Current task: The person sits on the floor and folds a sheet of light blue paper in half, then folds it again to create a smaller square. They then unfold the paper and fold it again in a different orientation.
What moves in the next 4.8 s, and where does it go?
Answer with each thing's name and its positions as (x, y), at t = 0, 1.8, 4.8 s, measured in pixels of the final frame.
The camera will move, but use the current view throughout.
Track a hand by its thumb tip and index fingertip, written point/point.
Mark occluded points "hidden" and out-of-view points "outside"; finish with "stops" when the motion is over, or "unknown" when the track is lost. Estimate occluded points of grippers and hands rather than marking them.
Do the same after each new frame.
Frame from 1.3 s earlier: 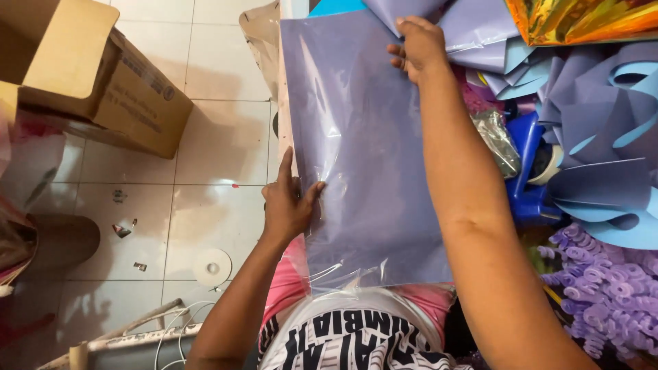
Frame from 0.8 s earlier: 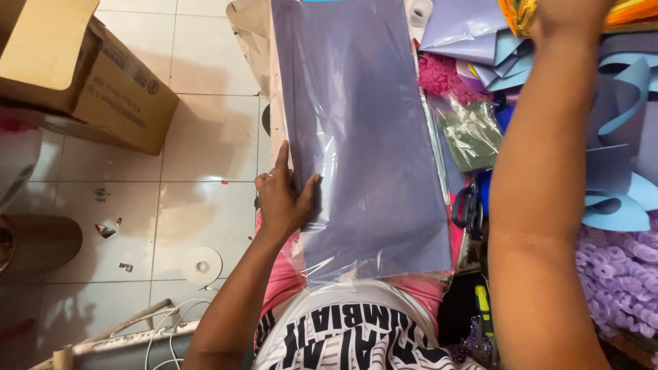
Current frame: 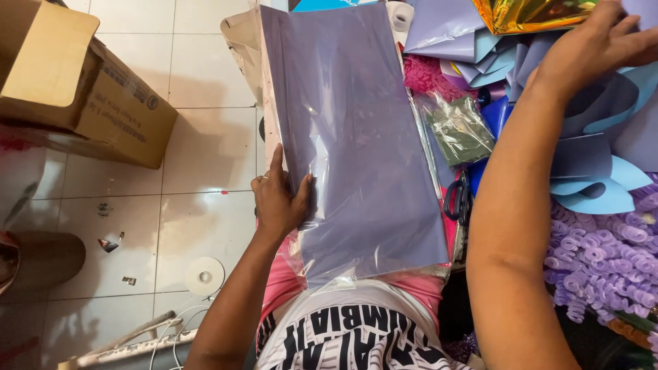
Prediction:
left hand: (308, 176)/(279, 147) outside unknown
right hand: (615, 5)/outside (374, 199)/(376, 174) (378, 205)/(382, 180)

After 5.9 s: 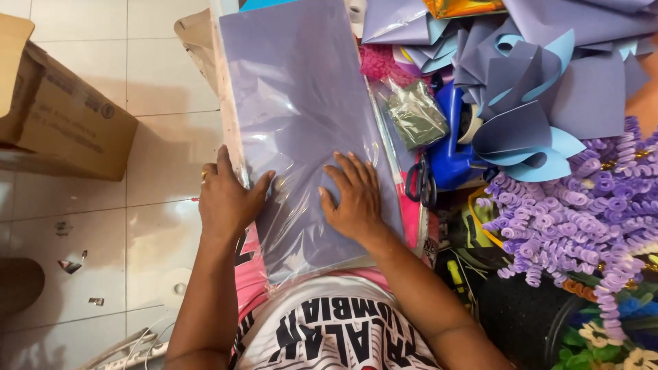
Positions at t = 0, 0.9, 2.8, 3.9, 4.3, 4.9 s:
plastic-wrapped pack of purple paper: (306, 139) (331, 123) (312, 144) (302, 130) (319, 121) (297, 142)
left hand: (275, 178)/(225, 151) (288, 163)/(306, 138) (280, 184)/(276, 159) (261, 191)/(255, 166) (325, 196)/(302, 152) (220, 179)/(185, 147)
right hand: (322, 191)/(326, 170) (329, 252)/(336, 217) (474, 245)/(460, 272) (312, 135)/(327, 103) (329, 129)/(329, 114) (332, 203)/(344, 171)

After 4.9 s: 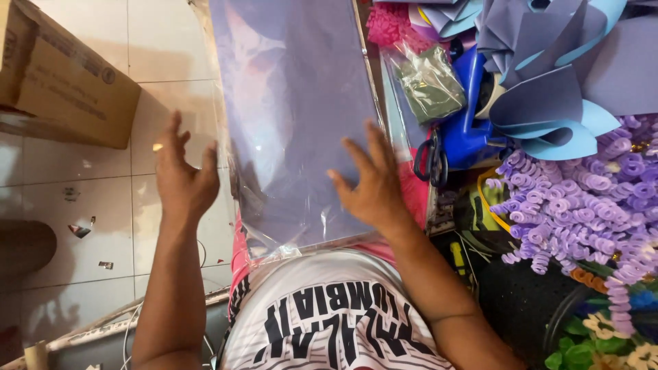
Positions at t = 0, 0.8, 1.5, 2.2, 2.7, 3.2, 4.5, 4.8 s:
plastic-wrapped pack of purple paper: (296, 108) (277, 103) (276, 105) (276, 105) (295, 106) (304, 107) stops
purple and light blue square sheet: (403, 121) (403, 121) (402, 92) (449, 113) (493, 140) (549, 139) (309, 172) (278, 137)
green foam block in clear plastic: (430, 84) (430, 84) (442, 80) (436, 69) (417, 74) stops
left hand: (215, 146)/(175, 109) (335, 149)/(309, 110) (331, 145)/(310, 111) (327, 146)/(308, 114) (352, 148)/(328, 113) (371, 171)/(360, 121) (210, 162)/(212, 161) (182, 163)/(172, 142)
right hand: (332, 176)/(346, 141) (379, 151)/(381, 121) (398, 129)/(402, 129) (511, 99)/(509, 96) (611, 66)/(606, 76) outside/(651, 49) (313, 178)/(305, 153) (281, 272)/(281, 198)

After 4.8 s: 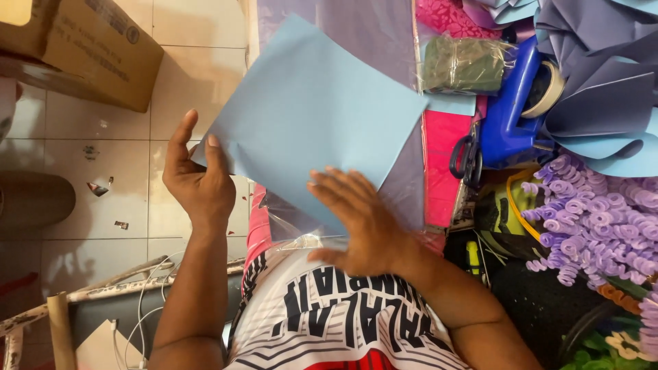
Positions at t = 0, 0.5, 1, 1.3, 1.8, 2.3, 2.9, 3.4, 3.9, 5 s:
purple and light blue square sheet: (311, 121) (322, 138) (315, 143) (315, 135) (321, 132) (324, 139) (323, 141) (329, 140) (329, 138) (356, 150)
left hand: (210, 139)/(202, 115) (221, 159)/(201, 107) (252, 163)/(246, 161) (252, 150)/(247, 156) (255, 147)/(252, 152) (261, 159)/(236, 126) (340, 197)/(326, 154) (331, 190)/(339, 165) (307, 186)/(296, 154) (329, 190)/(324, 147)
right hand: (303, 260)/(309, 185) (357, 208)/(348, 205) (387, 189)/(390, 175) (391, 197)/(410, 158) (395, 185)/(454, 144) (397, 164)/(432, 127) (407, 162)/(427, 131) (390, 189)/(399, 166) (320, 203)/(322, 163) (326, 203)/(337, 185)

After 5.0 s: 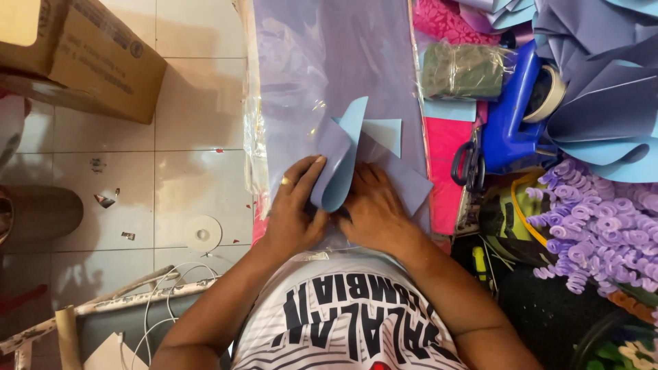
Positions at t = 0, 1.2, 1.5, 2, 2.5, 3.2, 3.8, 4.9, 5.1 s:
purple and light blue square sheet: (355, 159) (320, 140) (319, 150) (335, 162) (341, 162) (345, 162) (344, 163) (342, 129) (337, 140)
left hand: (329, 200)/(322, 157) (290, 164)/(255, 132) (282, 162)/(248, 125) (311, 168)/(316, 165) (312, 173)/(320, 172) (307, 177)/(316, 173) (314, 169)/(295, 141) (315, 163)/(318, 167) (340, 178)/(335, 185)
right hand: (327, 213)/(337, 194) (331, 208)/(326, 172) (345, 185)/(335, 165) (351, 177)/(341, 167) (356, 175)/(364, 167) (381, 172)/(356, 156) (382, 172)/(355, 154) (407, 158)/(397, 123) (401, 143)/(388, 119)

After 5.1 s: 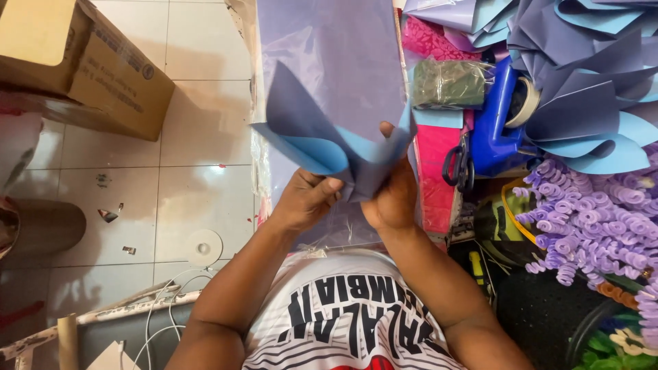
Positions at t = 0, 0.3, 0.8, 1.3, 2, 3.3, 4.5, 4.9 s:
purple and light blue square sheet: (339, 144) (360, 149) (389, 164) (399, 171) (368, 150) (379, 142) (367, 148) (379, 147)
left hand: (342, 179)/(338, 185) (361, 183)/(356, 184) (366, 194)/(367, 192) (364, 202)/(353, 207) (353, 179)/(351, 180) (347, 182)/(330, 154) (341, 177)/(334, 190) (344, 176)/(338, 181)
right hand: (396, 145)/(384, 125) (397, 151)/(381, 128) (421, 177)/(391, 145) (428, 187)/(373, 137) (356, 164)/(355, 176) (377, 156)/(399, 129) (353, 180)/(358, 150) (361, 168)/(379, 136)

